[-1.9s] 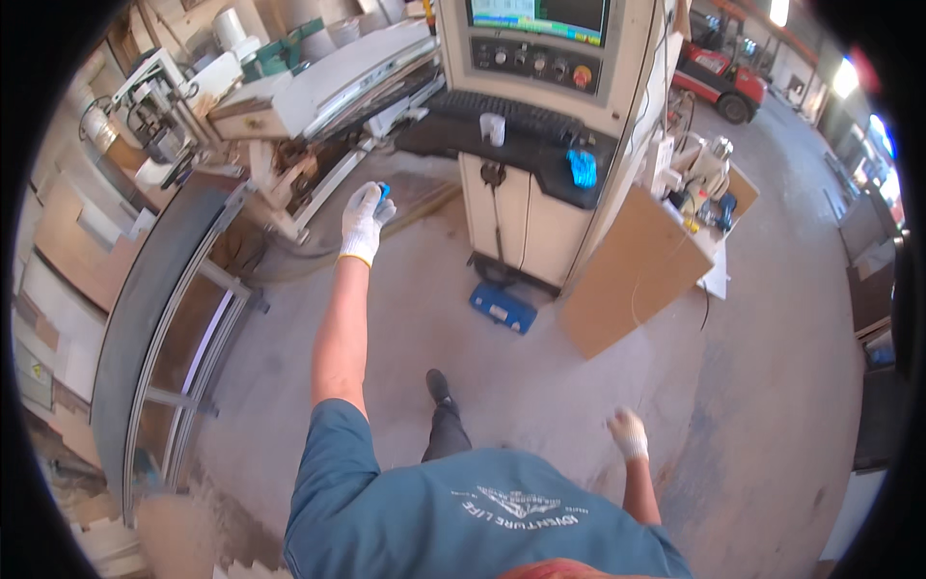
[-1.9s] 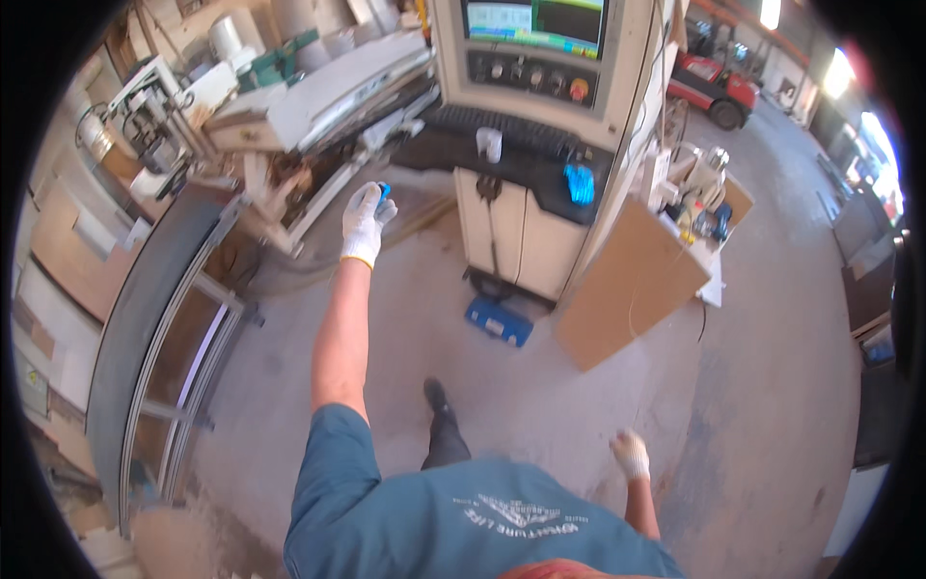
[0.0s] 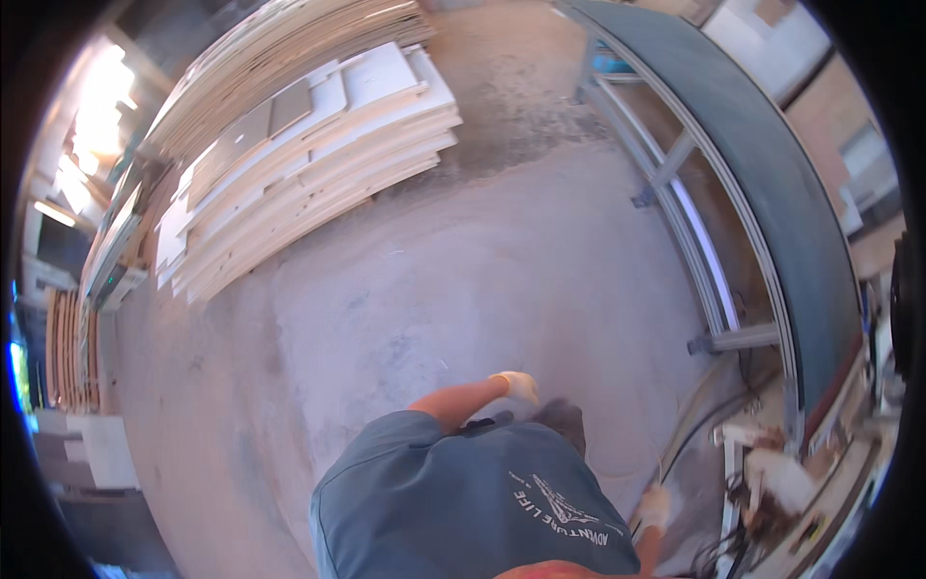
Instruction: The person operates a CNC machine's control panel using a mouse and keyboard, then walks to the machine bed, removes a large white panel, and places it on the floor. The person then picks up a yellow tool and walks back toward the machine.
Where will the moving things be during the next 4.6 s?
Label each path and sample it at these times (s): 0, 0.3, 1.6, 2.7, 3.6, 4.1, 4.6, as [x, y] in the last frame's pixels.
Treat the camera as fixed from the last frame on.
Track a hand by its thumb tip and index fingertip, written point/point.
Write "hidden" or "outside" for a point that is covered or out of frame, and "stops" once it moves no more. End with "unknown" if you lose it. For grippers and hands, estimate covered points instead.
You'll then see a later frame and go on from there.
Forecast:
left hand: [535, 408]/[532, 401] [468, 316]/[464, 316] [471, 76]/[474, 81] outside outside outside outside
right hand: [641, 500]/[639, 499] [636, 473]/[637, 477] [559, 21]/[559, 24] outside outside outside outside

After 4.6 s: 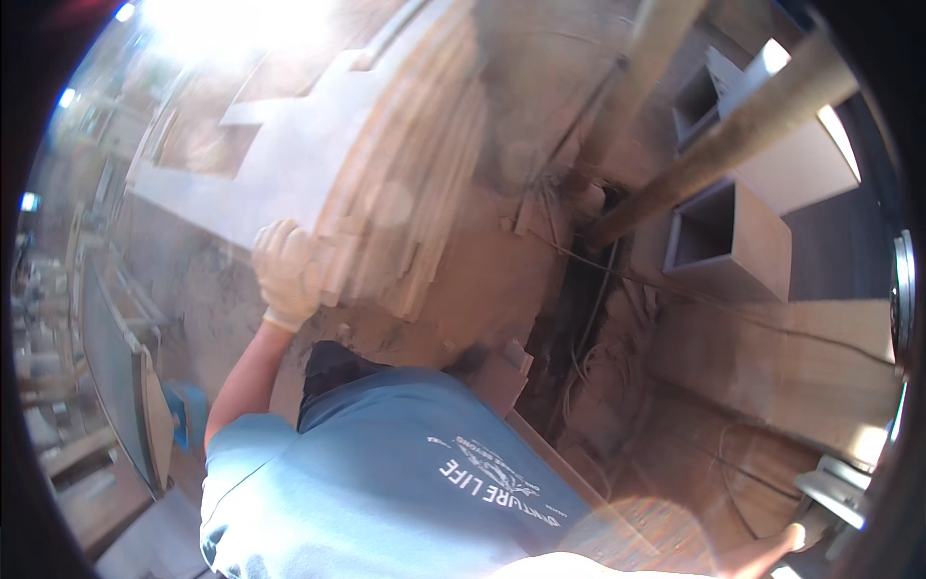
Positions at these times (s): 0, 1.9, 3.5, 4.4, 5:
left hand: [315, 256]/[304, 226] [198, 373]/[208, 379] [124, 217]/[126, 221] [112, 148]/[114, 148] [116, 134]/[117, 134]
right hand: [833, 502]/[836, 502] [162, 285]/[166, 281] [150, 177]/[154, 176] [113, 118]/[114, 117] [115, 123]/[114, 122]

